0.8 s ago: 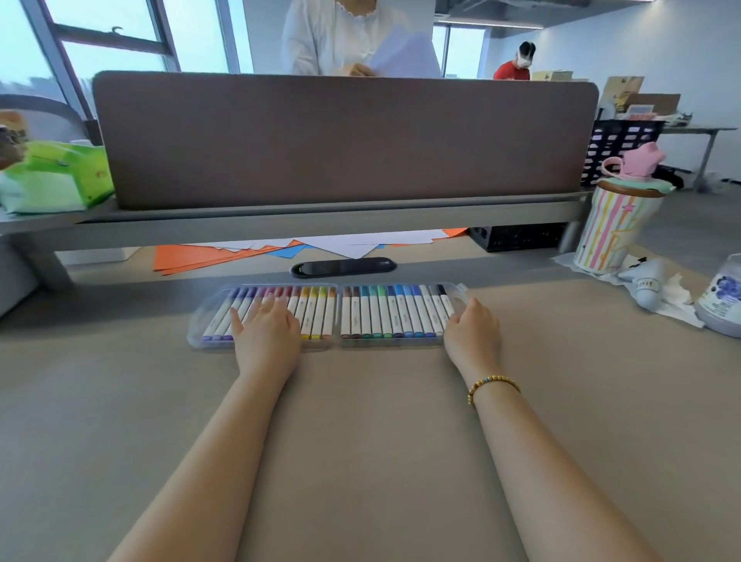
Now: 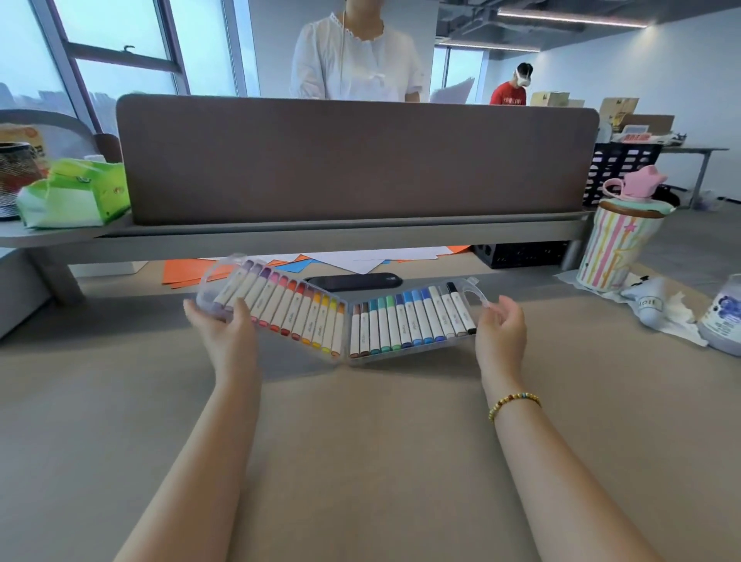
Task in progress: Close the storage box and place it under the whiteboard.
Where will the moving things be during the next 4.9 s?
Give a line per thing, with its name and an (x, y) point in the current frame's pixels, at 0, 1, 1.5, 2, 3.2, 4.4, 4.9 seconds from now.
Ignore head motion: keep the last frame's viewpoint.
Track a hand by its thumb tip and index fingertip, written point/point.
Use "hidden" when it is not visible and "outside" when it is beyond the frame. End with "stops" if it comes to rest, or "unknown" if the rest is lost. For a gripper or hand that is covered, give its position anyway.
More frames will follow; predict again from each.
clear plastic marker case: (346, 322) (350, 301) (347, 316) (344, 320) (349, 321) (355, 324) (453, 372)
left hand: (237, 301)/(198, 291) (350, 256)/(341, 248) (315, 226)/(315, 250) (303, 222)/(319, 253) (303, 235)/(320, 252) (335, 311)/(335, 306) (448, 317)/(436, 340)
right hand: (493, 309)/(502, 295) (392, 228)/(402, 200) (410, 228)/(389, 247) (405, 222)/(385, 221) (386, 229)/(381, 244) (405, 247)/(399, 238) (551, 265)/(525, 271)

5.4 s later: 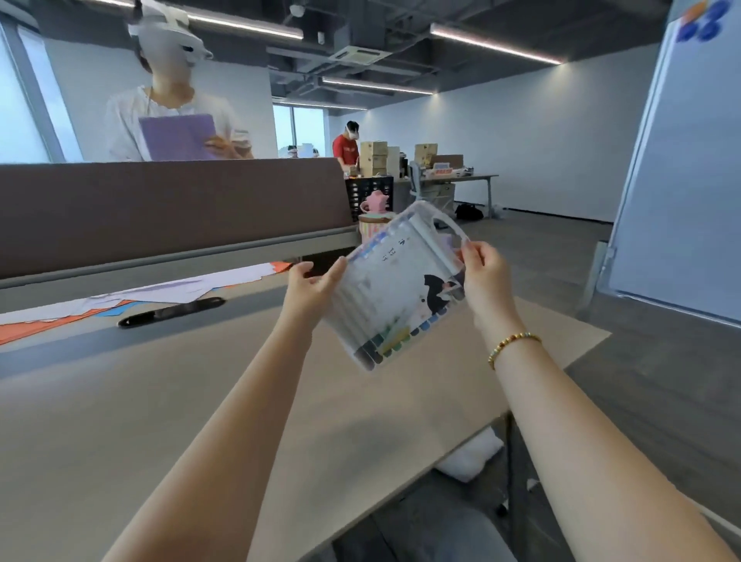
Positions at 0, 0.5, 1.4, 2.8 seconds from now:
clear plastic marker case: (397, 286) (568, 281) outside outside
left hand: (342, 258)/(316, 263) (522, 283)/(527, 276) outside outside
right hand: (464, 237)/(448, 250) (688, 261)/(661, 271) outside outside

